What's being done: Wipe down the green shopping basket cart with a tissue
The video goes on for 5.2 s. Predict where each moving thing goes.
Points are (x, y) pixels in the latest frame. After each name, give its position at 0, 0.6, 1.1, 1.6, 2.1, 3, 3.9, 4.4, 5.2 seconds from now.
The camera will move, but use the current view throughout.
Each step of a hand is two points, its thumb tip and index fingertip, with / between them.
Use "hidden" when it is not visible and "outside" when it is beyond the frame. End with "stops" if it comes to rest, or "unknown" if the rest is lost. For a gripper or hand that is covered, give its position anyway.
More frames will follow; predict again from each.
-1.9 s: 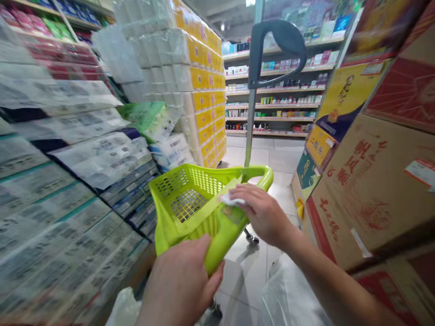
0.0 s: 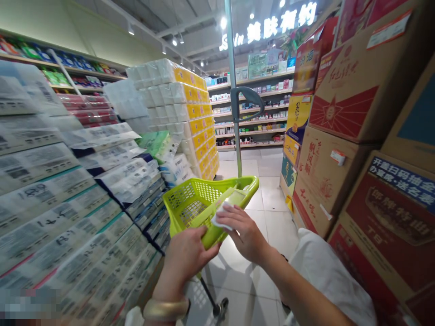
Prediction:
green shopping basket cart: (207, 206) (202, 234) (204, 237) (210, 241) (220, 244) (221, 255) (223, 254) stops
white tissue: (222, 217) (237, 217) (237, 225) (231, 238) (234, 250) (239, 252) (239, 267) (258, 246) (254, 262)
left hand: (217, 241)/(205, 242) (208, 276)/(192, 279) (211, 277)/(195, 281) (214, 278)/(198, 275) (219, 291)/(203, 276) (230, 288)/(214, 280) (230, 290)/(217, 279) stops
right hand: (227, 223)/(217, 219) (236, 228)/(225, 222) (236, 235)/(225, 230) (234, 247)/(221, 243) (238, 255)/(225, 251) (243, 257)/(230, 253) (241, 272)/(227, 268) (260, 254)/(246, 247) (260, 275)/(244, 267)

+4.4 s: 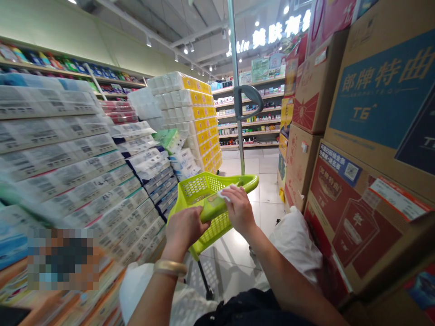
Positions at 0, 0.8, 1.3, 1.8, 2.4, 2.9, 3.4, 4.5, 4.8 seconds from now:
white tissue: (225, 195) (220, 201) (224, 199) (231, 195) (216, 203) (204, 204) (213, 193) (215, 202) (227, 194)
right hand: (226, 199)/(218, 195) (223, 208)/(214, 203) (227, 207)/(217, 200) (231, 205)/(223, 197) (219, 212)/(210, 206) (205, 204)/(200, 207) (210, 188)/(211, 191) (219, 208)/(210, 204) (227, 200)/(219, 195)

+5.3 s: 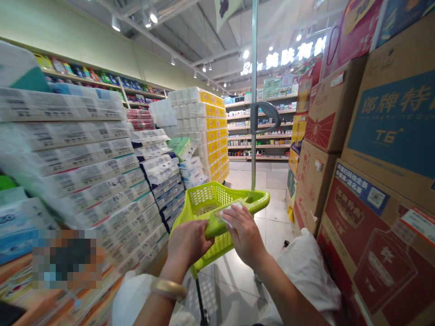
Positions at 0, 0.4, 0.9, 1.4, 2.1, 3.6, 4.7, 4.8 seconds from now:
white tissue: (227, 214) (236, 210) (236, 210) (246, 203) (247, 206) (246, 207) stops
left hand: (210, 236)/(205, 233) (206, 237)/(201, 236) (205, 237)/(200, 236) (205, 237)/(199, 237) (199, 240)/(195, 241) (226, 209)/(223, 206) (218, 211)/(219, 211) (218, 212)/(219, 211)
right hand: (231, 220)/(222, 214) (239, 215)/(231, 208) (239, 214)/(230, 208) (245, 208)/(238, 204) (247, 209)/(239, 205) (246, 212)/(238, 208) stops

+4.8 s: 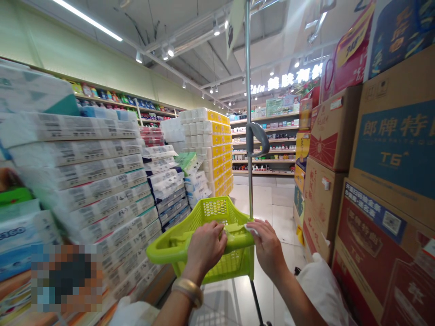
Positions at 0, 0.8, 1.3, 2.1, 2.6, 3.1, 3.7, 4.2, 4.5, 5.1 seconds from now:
green shopping basket cart: (215, 230) (214, 229) (214, 230) (214, 231) (215, 234) (214, 236) (212, 237) stops
white tissue: (251, 228) (246, 230) (237, 235) (239, 239) (244, 238) (260, 230) (245, 245) (248, 241) (241, 246) (252, 237)
left hand: (224, 231)/(225, 230) (222, 231)/(224, 230) (221, 232)/(224, 230) (221, 233)/(224, 231) (221, 235)/(224, 232) (218, 238)/(221, 234) (214, 241)/(218, 237) (213, 242)/(217, 238) (215, 242)/(219, 237) (217, 241)/(221, 236)
right hand: (250, 233)/(242, 230) (247, 233)/(239, 230) (240, 239)/(231, 236) (242, 243)/(233, 239) (247, 242)/(238, 239) (259, 234)/(251, 231) (250, 247)/(240, 245) (250, 243)/(241, 242) (243, 246)/(234, 244) (252, 238)/(245, 236)

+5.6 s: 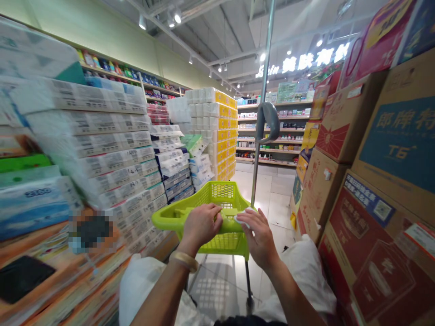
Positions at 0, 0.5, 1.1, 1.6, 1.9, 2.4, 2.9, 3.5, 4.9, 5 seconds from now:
white tissue: (243, 218) (245, 219) (254, 214) (250, 219) (251, 219) (248, 224) (242, 227) (240, 236) stops
left hand: (219, 213)/(222, 211) (219, 214)/(222, 211) (218, 215)/(222, 212) (216, 217)/(221, 213) (217, 214)/(221, 202) (207, 206)/(208, 197) (236, 214)/(242, 209) (228, 222)/(235, 213) (222, 229)/(235, 218) (221, 228)/(234, 217)
right hand: (245, 222)/(237, 219) (248, 223)/(240, 221) (259, 216)/(252, 214) (256, 220)/(248, 219) (259, 219)/(250, 218) (256, 227)/(247, 225) (251, 236)/(242, 234) (246, 235)/(239, 230) (245, 232)/(239, 227) (242, 235)/(236, 228)

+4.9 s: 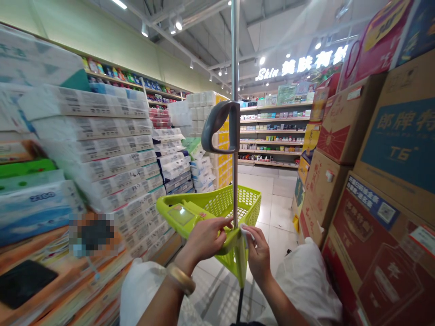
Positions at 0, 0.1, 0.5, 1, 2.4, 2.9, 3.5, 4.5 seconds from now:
white tissue: (245, 235) (243, 236) (243, 237) (238, 231) (246, 253) (245, 244) (241, 233) (237, 241)
left hand: (224, 232)/(237, 220) (223, 231)/(236, 220) (223, 231)/(235, 220) (224, 232)/(235, 218) (224, 229)/(235, 220) (224, 229)/(235, 219) (235, 234)/(235, 226) (232, 231)/(228, 232)
right hand: (247, 235)/(240, 230) (244, 238)/(237, 231) (245, 238)/(239, 230) (243, 237)/(236, 230) (243, 251)/(243, 247) (246, 248)/(245, 236) (242, 242)/(242, 225) (238, 249)/(237, 235)

